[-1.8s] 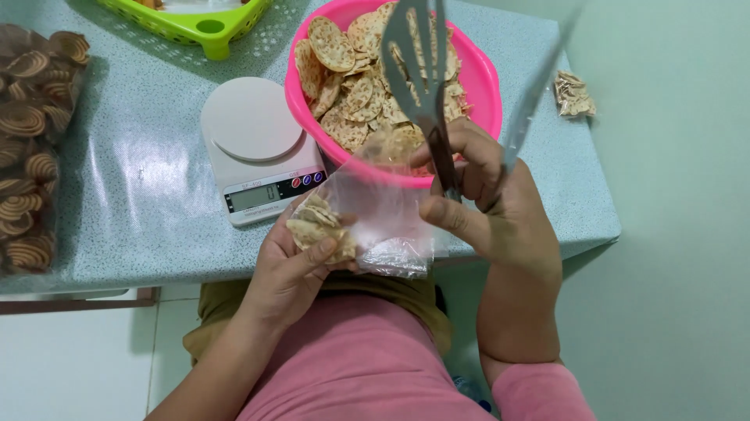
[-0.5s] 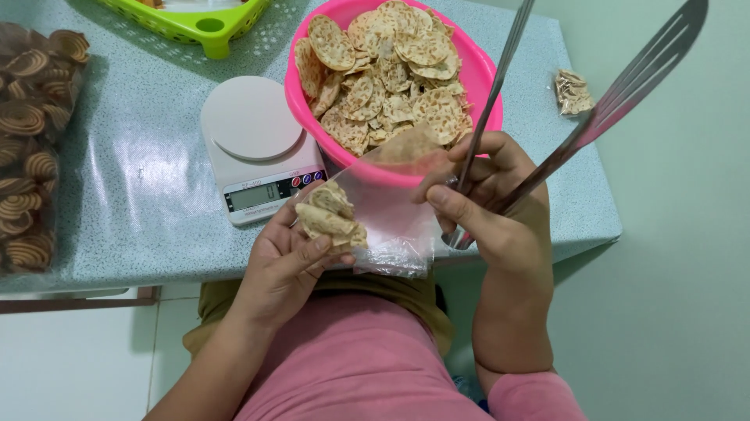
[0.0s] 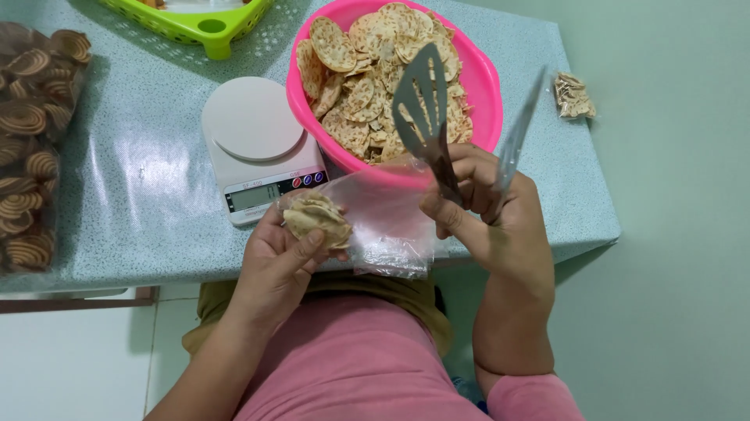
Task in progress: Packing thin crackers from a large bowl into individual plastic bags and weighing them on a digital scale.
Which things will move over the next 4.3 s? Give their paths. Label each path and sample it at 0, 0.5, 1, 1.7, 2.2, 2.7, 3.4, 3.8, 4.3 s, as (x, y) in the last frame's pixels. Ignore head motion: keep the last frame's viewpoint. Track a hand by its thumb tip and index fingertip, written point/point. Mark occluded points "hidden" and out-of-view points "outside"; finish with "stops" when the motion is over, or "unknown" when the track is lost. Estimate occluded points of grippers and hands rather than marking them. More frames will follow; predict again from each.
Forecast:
metal slotted tongs: (471, 164) (490, 120) (447, 113) (404, 118) (422, 98) (502, 129) (444, 168) (459, 137) (449, 158)
small clear plastic bag of crackers: (346, 214) (307, 189) (309, 192) (307, 192) (300, 188) (299, 187) (317, 190) (338, 208) (365, 232)
thin speckled cracker: hidden hidden hidden hidden (344, 82) (386, 87) (319, 199) (349, 206) hidden
left hand: (321, 237)/(314, 195) (271, 211)/(278, 186) (276, 213)/(275, 187) (274, 210)/(273, 189) (270, 208)/(270, 186) (267, 204)/(281, 190) (271, 214)/(296, 186) (305, 228)/(307, 196) (361, 280)/(343, 195)
right hand: (422, 204)/(431, 198) (514, 140)/(477, 153) (462, 125)/(471, 134) (422, 130)/(422, 121) (447, 115)/(441, 101) (519, 164)/(520, 130) (475, 200)/(462, 154) (403, 191)/(408, 194) (399, 221)/(401, 219)

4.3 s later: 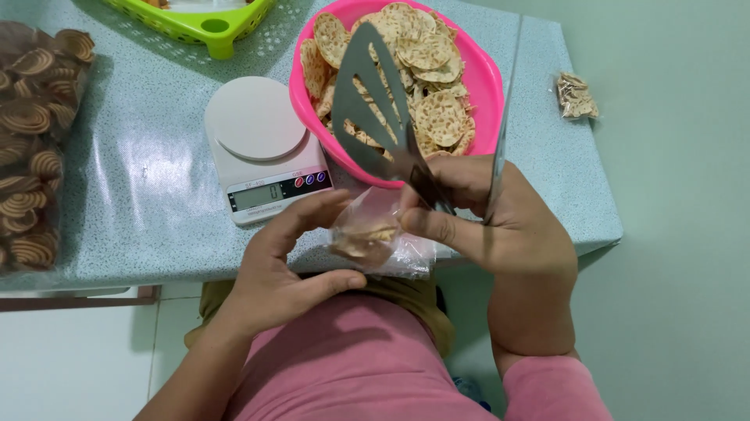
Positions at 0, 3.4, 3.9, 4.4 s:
metal slotted tongs: (451, 158) (457, 124) stops
small clear plastic bag of crackers: (367, 232) (261, 109) stops
left hand: (363, 280)/(345, 195) (175, 41)/(172, 47) (199, 52)/(189, 50) (228, 71)/(220, 75)

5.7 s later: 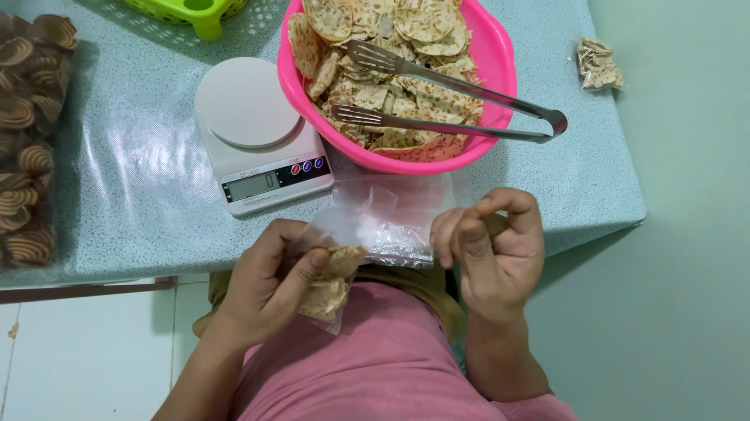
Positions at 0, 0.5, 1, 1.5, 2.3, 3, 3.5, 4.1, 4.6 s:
metal slotted tongs: (455, 105) (455, 105) (455, 105) (449, 105) (389, 124) (508, 125) (506, 201) (472, 223) (490, 215)
small clear plastic bag of crackers: (328, 271) (335, 276) (341, 246) (331, 216) (334, 215) (297, 199) (307, 205) (315, 215) (295, 205)
thin round speckled cracker: (302, 44) (302, 44) (302, 44) (302, 44) (302, 44) (379, 34) (357, 167) (321, 202) (309, 195)
left hand: (319, 256)/(318, 245) (340, 278)/(334, 246) (314, 255)/(317, 220) (288, 218)/(310, 194) (292, 223)/(308, 184) (257, 218)/(269, 192) (265, 223)/(265, 182) (279, 231)/(286, 188) (261, 228)/(281, 185)
right hand: (470, 224)/(480, 215) (379, 252)/(380, 237) (404, 284)/(426, 285) (484, 137)/(522, 92) (406, 158)/(424, 112) (544, 167)/(538, 137) (556, 235)/(540, 195) (517, 255)/(501, 212) (541, 255)/(519, 202)

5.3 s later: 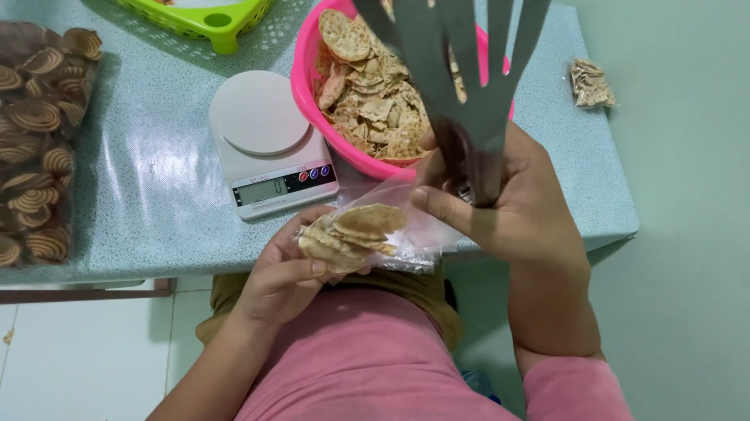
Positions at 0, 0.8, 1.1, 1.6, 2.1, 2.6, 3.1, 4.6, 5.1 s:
metal slotted tongs: (475, 111) (421, 100) (561, 103) (528, 134) (402, 191) (416, 190) (419, 202) (428, 203) (454, 200)
small clear plastic bag of crackers: (357, 230) (374, 237) (292, 156) (291, 144) (338, 206) (343, 229) (343, 238) (329, 233) (324, 257)
thin round speckled cracker: (369, 219) (374, 227) (297, 145) (292, 128) (343, 194) hidden hidden hidden hidden
left hand: (325, 272)/(331, 213) (389, 237)/(400, 218) (292, 144)/(284, 167) (268, 101)/(279, 113) (300, 165)/(307, 162) (317, 210)/(306, 198) (328, 199)/(318, 190) (319, 204)/(276, 144) (309, 199)/(313, 190)
right hand: (412, 199)/(424, 148) (396, 186)/(397, 135) (494, 173)/(501, 136) (474, 196)/(486, 162) (337, 280)/(345, 196) (359, 270)/(377, 220) (360, 276)/(374, 223) (364, 278)/(359, 211) (372, 263)/(384, 216)

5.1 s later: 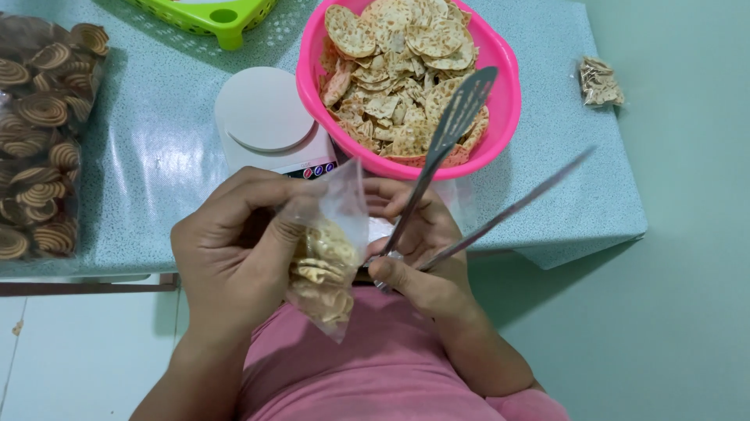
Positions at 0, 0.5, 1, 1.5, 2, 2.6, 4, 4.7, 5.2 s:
metal slotted tongs: (457, 201) (519, 215) (520, 217) (483, 210) (530, 184) (563, 171) (504, 183) (518, 195) (589, 167)
small clear plastic bag of crackers: (325, 257) (363, 238) (372, 243) (368, 258) (366, 243) (354, 246) (356, 234) (359, 240) (269, 164)
left hand: (310, 198)/(314, 189) (359, 216)/(353, 229) (367, 224)/(348, 243) (348, 240)/(356, 241) (385, 274)/(383, 258) (372, 251)/(367, 217) (348, 224)/(352, 226) (355, 223)/(345, 217) (241, 133)/(235, 139)
right hand: (372, 264)/(386, 215) (407, 223)/(438, 217) (399, 229)/(438, 220) (379, 238)/(411, 213) (415, 211)/(434, 199) (436, 192)/(473, 181) (390, 214)/(422, 202) (384, 221)/(427, 204) (475, 183)/(519, 168)

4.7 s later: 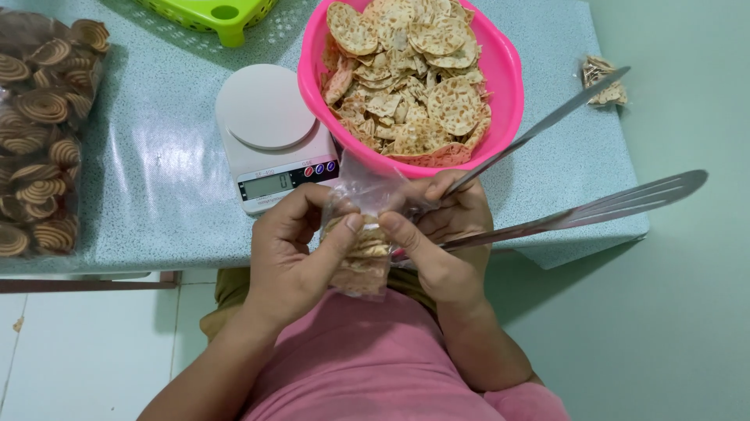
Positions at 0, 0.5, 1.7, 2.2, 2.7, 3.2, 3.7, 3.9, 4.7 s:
metal slotted tongs: (521, 193) (594, 165) (567, 178) (566, 178) (567, 177) (570, 172) (572, 182) (477, 198) (623, 165)
small clear plastic bag of crackers: (361, 237) (271, 161) (256, 91) (256, 91) (256, 91) (244, 86) (371, 264) (371, 260) (363, 240)
left hand: (357, 220)/(347, 214) (243, 130)/(237, 135) (150, 15)/outside (179, 20)/(171, 34) (202, 30)/(195, 78) (203, 55)/(201, 66) (372, 240)/(374, 241) (372, 241)/(372, 242) (358, 277)/(351, 234)
right hand: (387, 219)/(430, 201) (478, 181)/(522, 166) (525, 177)/(539, 170) (522, 179)/(536, 169) (522, 178)/(536, 168) (520, 178)/(531, 167) (448, 229)/(487, 193) (412, 226)/(433, 206) (527, 190)/(529, 173)

